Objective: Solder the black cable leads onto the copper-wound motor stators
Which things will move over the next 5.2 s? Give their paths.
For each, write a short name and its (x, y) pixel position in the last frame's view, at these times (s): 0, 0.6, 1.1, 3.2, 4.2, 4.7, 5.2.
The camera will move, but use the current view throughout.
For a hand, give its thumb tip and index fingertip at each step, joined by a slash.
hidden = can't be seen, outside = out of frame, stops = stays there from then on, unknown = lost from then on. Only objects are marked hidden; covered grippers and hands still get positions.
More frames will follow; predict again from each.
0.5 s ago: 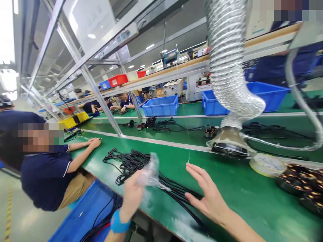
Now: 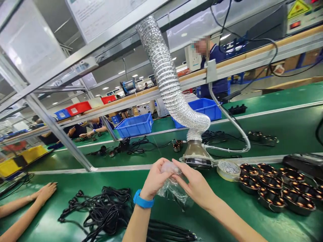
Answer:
clear plastic bag of small parts: (173, 183) (188, 191) (181, 174) (165, 176) (157, 167) (142, 161) (164, 172)
thin strip of clear plastic: hidden hidden hidden (192, 174) (177, 167) (189, 162) (209, 183)
left hand: (176, 171)/(174, 167) (191, 177)/(190, 171) (177, 170)/(177, 163) (166, 157)/(172, 165) (160, 157)/(159, 157) (144, 152)/(143, 158) (166, 158)/(167, 163)
right hand: (176, 175)/(172, 161) (188, 164)/(182, 162) (182, 169)/(182, 165) (191, 160)/(191, 160) (184, 163)/(183, 166) (206, 149)/(204, 147) (176, 170)/(173, 174)

